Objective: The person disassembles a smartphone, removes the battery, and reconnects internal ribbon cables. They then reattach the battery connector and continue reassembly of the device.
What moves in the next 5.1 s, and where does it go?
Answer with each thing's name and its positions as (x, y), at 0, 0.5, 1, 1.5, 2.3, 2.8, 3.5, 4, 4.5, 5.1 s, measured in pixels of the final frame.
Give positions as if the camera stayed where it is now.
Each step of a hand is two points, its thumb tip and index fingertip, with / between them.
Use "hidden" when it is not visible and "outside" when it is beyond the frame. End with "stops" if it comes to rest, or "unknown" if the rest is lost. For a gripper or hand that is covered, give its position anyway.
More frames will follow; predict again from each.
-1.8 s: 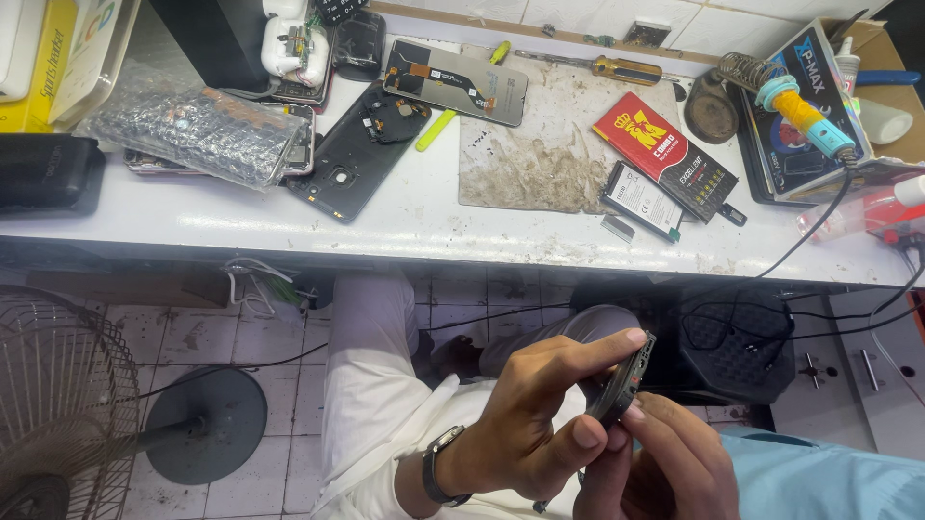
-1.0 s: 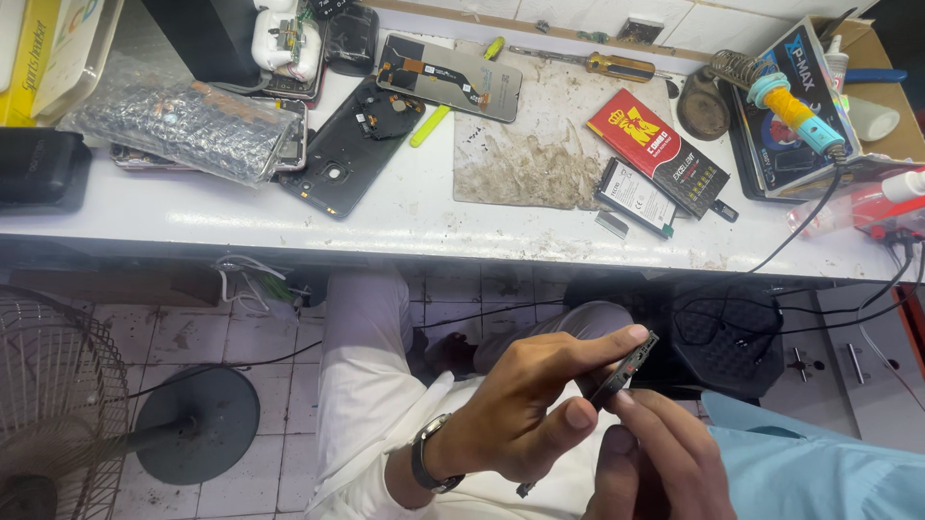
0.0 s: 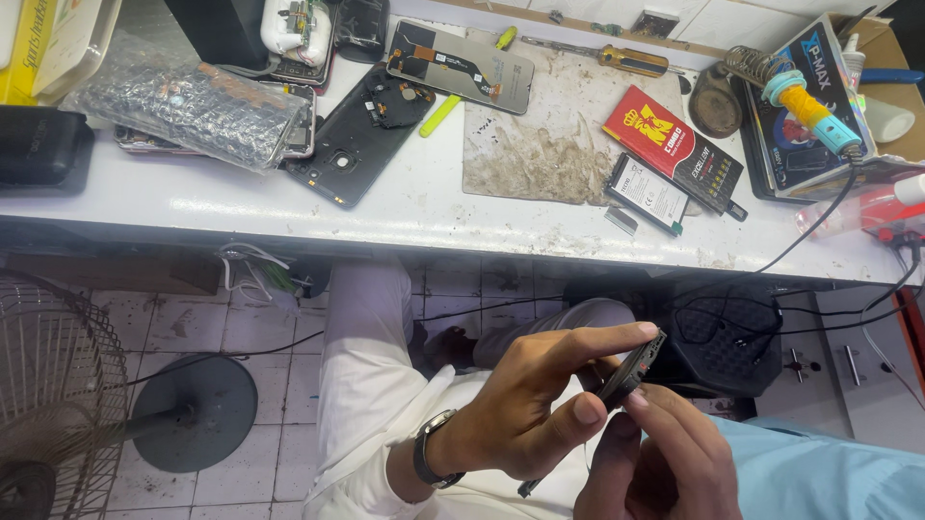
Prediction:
opened black smartphone with ribbon cable: (616, 386) (615, 387) (618, 390) (622, 398) (618, 409) (611, 410) (558, 453) (555, 457) (568, 443) (573, 441)
left hand: (595, 411)/(640, 335) (598, 411)/(640, 338) (606, 416)/(642, 341) (613, 419)/(653, 358) (618, 434)/(655, 370) (610, 419)/(644, 399) (605, 407)/(626, 431) (614, 418)/(638, 421) (615, 449)/(638, 426) (617, 464)/(638, 426)
right hand: (624, 407)/(650, 395) (625, 410)/(651, 397) (630, 410)/(651, 395) (650, 406)/(672, 395) (652, 421)/(684, 376) (631, 407)/(648, 373) (644, 429)/(649, 383) (630, 443)/(649, 389) (629, 452)/(650, 404) (623, 454)/(647, 413)

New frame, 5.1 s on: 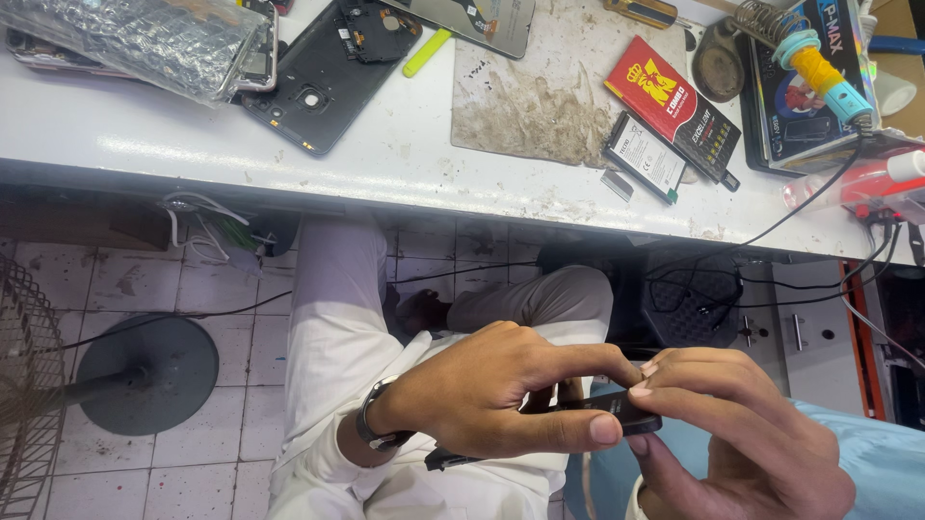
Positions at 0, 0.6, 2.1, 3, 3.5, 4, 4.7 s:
opened black smartphone with ribbon cable: (568, 409) (567, 416) (631, 409) (627, 391) (622, 373) stops
left hand: (623, 437)/(633, 392) (616, 464)/(632, 402) (614, 402)/(614, 391) (617, 396)/(610, 374) (611, 377)/(609, 359) (600, 382)/(613, 367) (615, 383)/(622, 363)
right hand: (619, 421)/(648, 380) (608, 442)/(638, 405) (630, 413)/(651, 388) (620, 396)/(647, 371) (622, 379)/(648, 352) (627, 374)/(639, 351) (629, 373)/(642, 359)

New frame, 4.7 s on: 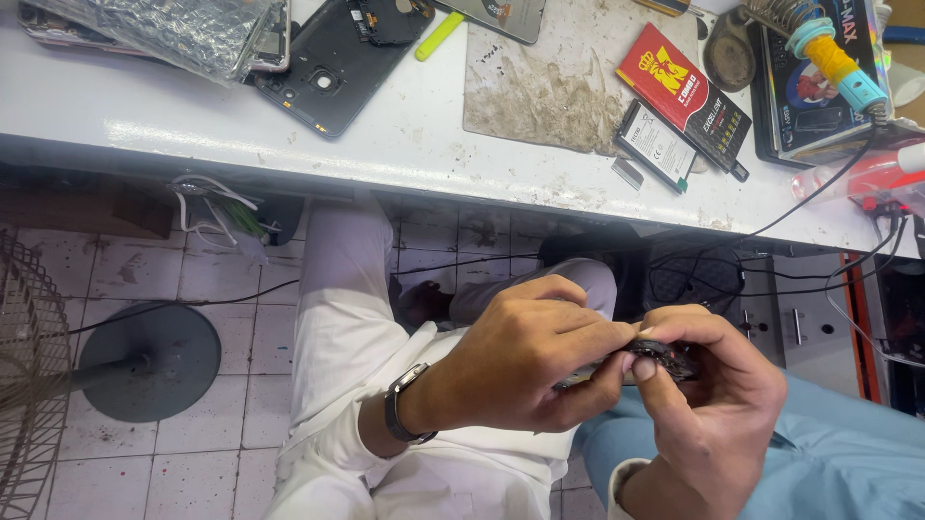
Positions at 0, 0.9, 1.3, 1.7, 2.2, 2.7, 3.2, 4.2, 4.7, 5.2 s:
opened black smartphone with ribbon cable: (630, 358) (612, 328) (631, 282) (561, 322) (554, 328) (545, 341) (530, 339) (541, 361) (542, 366) (547, 369)
left hand: (623, 364)/(630, 344) (522, 221)/(584, 292) (528, 264)/(608, 207) (491, 219)/(626, 254) (489, 213)/(608, 255) (567, 324)/(581, 254) (554, 320)/(580, 246) (560, 341)/(589, 275) (559, 346)/(592, 279) (566, 356)/(599, 290)
right hand: (635, 357)/(649, 342) (705, 327)/(726, 303) (687, 326)/(725, 286) (562, 341)/(628, 309) (589, 318)/(619, 316) (575, 299)/(592, 295) (567, 328)/(575, 312) (582, 325)/(587, 313) (576, 352)/(580, 337) (600, 328)/(610, 336)

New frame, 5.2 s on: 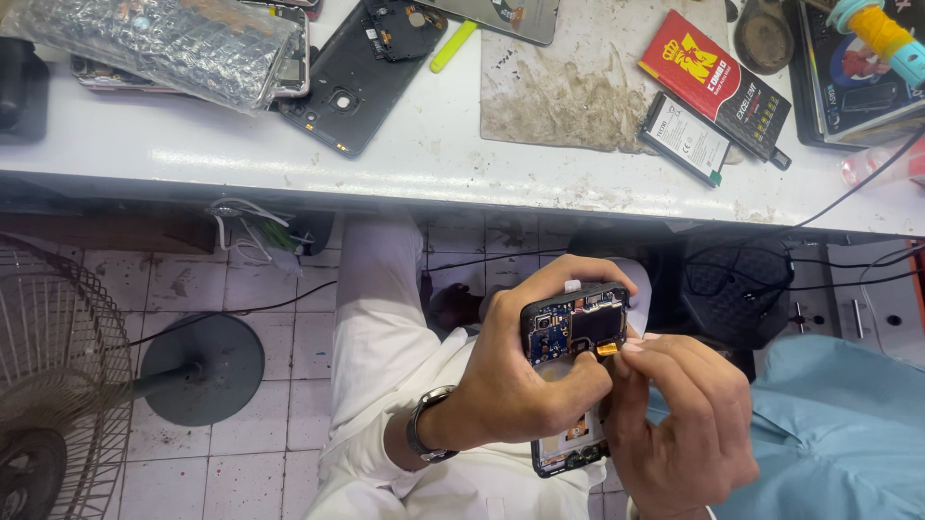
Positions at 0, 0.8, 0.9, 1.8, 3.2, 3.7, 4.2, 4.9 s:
opened black smartphone with ribbon cable: (574, 376) (576, 386) (573, 387) (573, 394) (582, 404) (587, 404) (580, 389) (593, 396)
left hand: (593, 362)/(625, 295) (591, 375)/(629, 305) (588, 375)/(629, 308) (593, 385)/(634, 312) (614, 389)/(633, 335) (616, 389)/(635, 334) (607, 379)/(626, 323) (623, 387)/(639, 330)
right hand: (628, 333)/(638, 341) (606, 357)/(618, 349) (603, 361)/(615, 354) (607, 391)/(615, 370) (618, 397)/(625, 389) (613, 390)/(623, 386) (608, 391)/(616, 366) (605, 407)/(627, 373)

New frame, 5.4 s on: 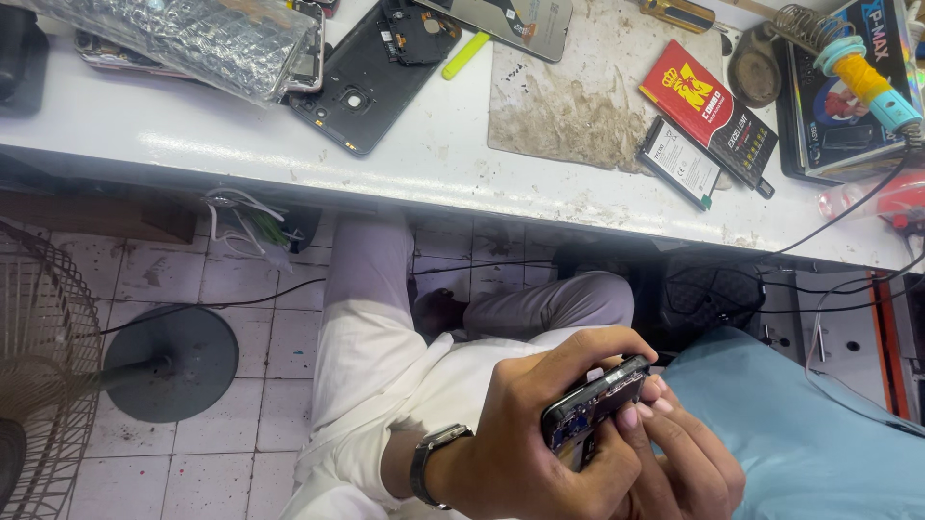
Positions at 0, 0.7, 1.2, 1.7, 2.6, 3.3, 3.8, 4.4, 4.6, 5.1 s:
opened black smartphone with ribbon cable: (590, 426) (589, 431) (596, 418) (599, 413) (595, 417) (589, 398) (600, 405) (598, 396) (595, 398) (605, 404)
left hand: (623, 410)/(639, 365) (619, 419)/(650, 363) (614, 430)/(642, 353) (558, 380)/(644, 341) (604, 354)/(616, 329) (592, 348)/(605, 308) (579, 345)/(615, 347) (581, 332)/(618, 336) (589, 367)/(615, 316) (584, 333)/(633, 350)
right hand: (618, 400)/(626, 400) (627, 401)/(631, 404) (604, 420)/(623, 394) (618, 416)/(620, 391) (636, 408)/(636, 387) (614, 383)/(607, 372) (635, 398)/(629, 382) (605, 415)/(616, 378) (617, 401)/(631, 379) (616, 391)/(643, 395)

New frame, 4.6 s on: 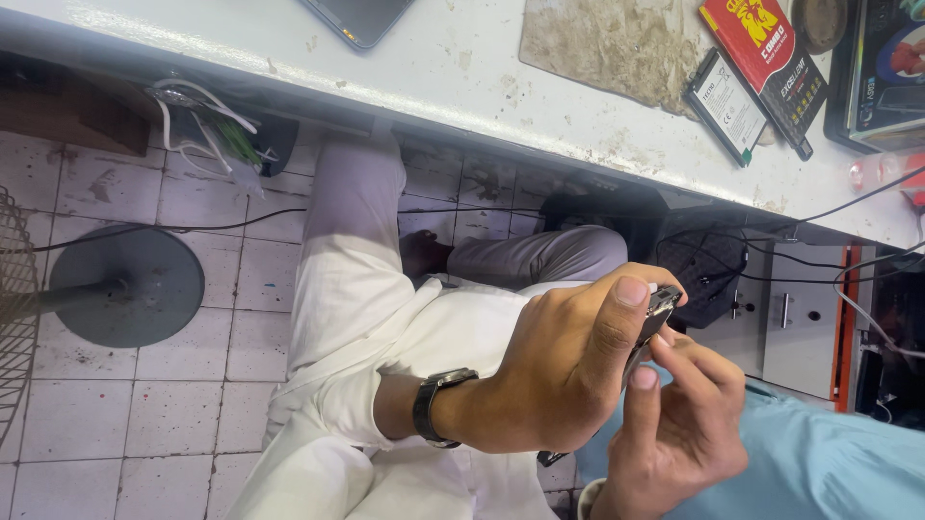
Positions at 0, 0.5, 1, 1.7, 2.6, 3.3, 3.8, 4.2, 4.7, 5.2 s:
opened black smartphone with ribbon cable: (629, 361) (635, 367) (622, 366) (663, 302) (692, 317) (688, 323) (679, 322) (683, 328) (694, 341) (689, 332)
left hand: (652, 331)/(673, 272) (639, 289)/(677, 311) (629, 258)/(668, 296) (672, 318)/(670, 244) (701, 330)/(695, 243) (707, 343)/(701, 262) (687, 339)/(689, 262) (690, 348)/(698, 271) (694, 365)/(707, 287) (693, 356)/(701, 285)
right hand: (641, 363)/(661, 342) (639, 352)/(672, 359) (652, 333)/(674, 333) (703, 289)/(724, 288) (735, 307)/(761, 318) (726, 313)/(756, 319) (706, 324)/(729, 329) (702, 331)/(737, 324) (725, 338)/(763, 336) (721, 330)/(740, 342)

